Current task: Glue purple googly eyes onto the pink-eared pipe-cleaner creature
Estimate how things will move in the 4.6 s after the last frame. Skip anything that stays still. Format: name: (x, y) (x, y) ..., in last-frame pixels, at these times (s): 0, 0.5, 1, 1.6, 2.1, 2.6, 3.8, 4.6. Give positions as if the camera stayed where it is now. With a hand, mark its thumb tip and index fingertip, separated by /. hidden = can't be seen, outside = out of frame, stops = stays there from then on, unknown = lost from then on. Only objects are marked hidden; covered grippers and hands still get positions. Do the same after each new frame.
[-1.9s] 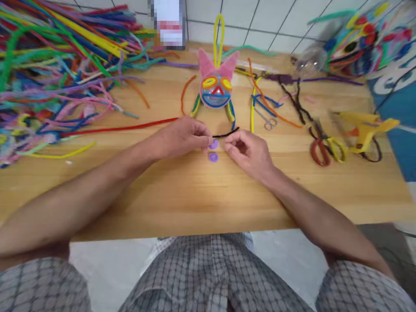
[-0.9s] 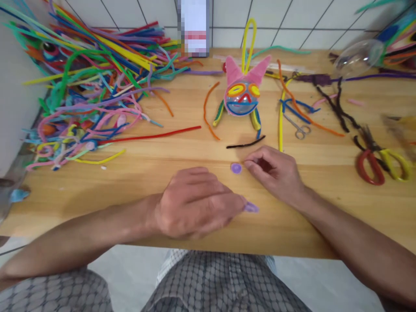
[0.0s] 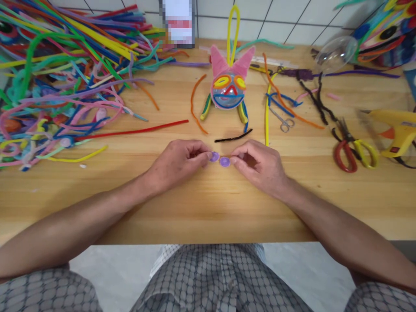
purple coiled eye disc: (214, 157) (220, 159) (220, 156) (219, 155) (219, 155) (219, 156) (222, 162) (206, 165)
left hand: (212, 155)/(210, 165) (217, 158)/(214, 169) (216, 155)/(214, 165) (218, 153)/(213, 163) (216, 154)/(213, 163) (216, 154)/(214, 163) (218, 162)/(222, 164) (204, 145)/(205, 143)
right hand: (230, 157)/(232, 162) (227, 159)/(229, 161) (227, 164)/(220, 154) (229, 162)/(221, 151) (227, 163)/(223, 158) (228, 163)/(223, 159) (226, 161)/(226, 167) (227, 160)/(225, 152)

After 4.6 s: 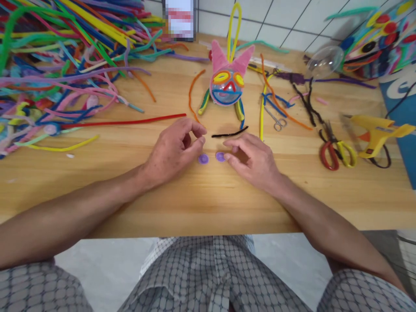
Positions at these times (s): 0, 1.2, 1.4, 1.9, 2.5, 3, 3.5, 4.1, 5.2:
left hand: (202, 138)/(203, 137) (204, 157)/(208, 157) (206, 159)/(207, 157) (208, 159)/(208, 156) (211, 162)/(211, 151) (210, 156)/(209, 149) (209, 155)/(207, 152) (220, 162)/(217, 150) (233, 182)/(235, 178)
right hand: (223, 154)/(222, 147) (220, 160)/(216, 157) (221, 159)/(216, 157) (220, 159)/(217, 156) (224, 156)/(217, 150) (232, 141)/(235, 150) (220, 143)/(225, 151) (233, 134)/(233, 142) unknown

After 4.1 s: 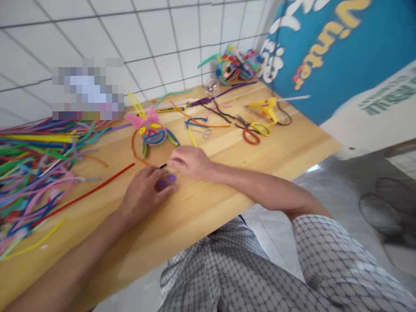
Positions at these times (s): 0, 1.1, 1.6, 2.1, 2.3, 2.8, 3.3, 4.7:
short black pipe cleaner: (164, 166) (164, 166) (164, 166) (164, 166) (165, 164) (163, 160) (170, 156) (166, 153)
left hand: (175, 183)/(171, 175) (175, 192)/(178, 188) (238, 269)/(225, 278) (241, 269)/(233, 285) (204, 215)/(200, 227) (152, 166)/(159, 173) (159, 167)/(160, 175) (165, 170)/(168, 179)

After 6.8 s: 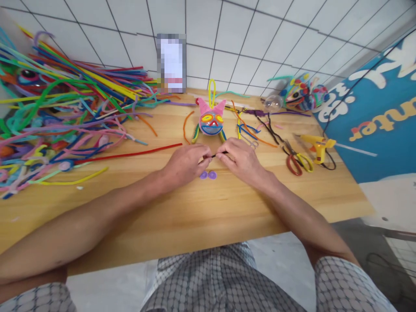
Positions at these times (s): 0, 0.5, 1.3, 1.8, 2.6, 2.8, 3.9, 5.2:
short black pipe cleaner: (221, 154) (216, 144) (213, 143) (212, 144) (224, 141) (234, 141) (232, 137) (231, 141)
left hand: (207, 158)/(208, 163) (210, 146)/(211, 149) (206, 142)/(205, 146) (203, 143)/(203, 146) (214, 135)/(212, 140) (234, 112)/(218, 124) (216, 121)/(214, 116) (225, 124)/(210, 136)
right hand: (217, 153)/(218, 157) (218, 146)/(219, 151) (215, 144)/(216, 148) (218, 145)/(218, 149) (223, 140)/(224, 144) (227, 122)/(230, 129) (223, 119)/(228, 128) (219, 127)/(225, 133)

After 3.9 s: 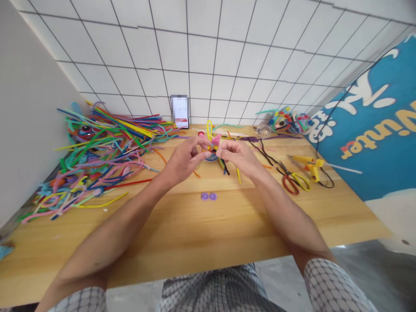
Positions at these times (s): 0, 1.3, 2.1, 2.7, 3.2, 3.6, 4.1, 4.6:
short black pipe cleaner: (224, 165) (223, 168) (224, 167) (224, 167) (224, 167) (224, 168) (227, 171) (216, 166)
left hand: (211, 153)/(210, 149) (216, 157)/(207, 164) (214, 165)/(208, 163) (216, 163)/(209, 163) (214, 161)/(211, 164) (213, 162)/(207, 165) (213, 164)/(209, 166) (216, 150)/(208, 156)
right hand: (215, 152)/(221, 157) (213, 158)/(219, 162) (216, 157)/(220, 162) (215, 158)/(220, 163) (216, 156)/(221, 161) (216, 159)/(221, 163) (217, 163)/(220, 166) (209, 150)/(216, 159)

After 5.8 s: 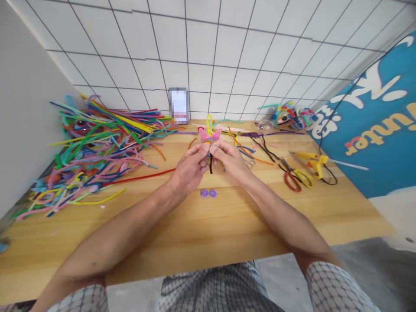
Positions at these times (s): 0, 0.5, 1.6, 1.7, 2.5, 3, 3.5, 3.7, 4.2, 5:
short black pipe cleaner: (211, 161) (219, 164) (215, 162) (218, 161) (214, 161) (220, 161) stops

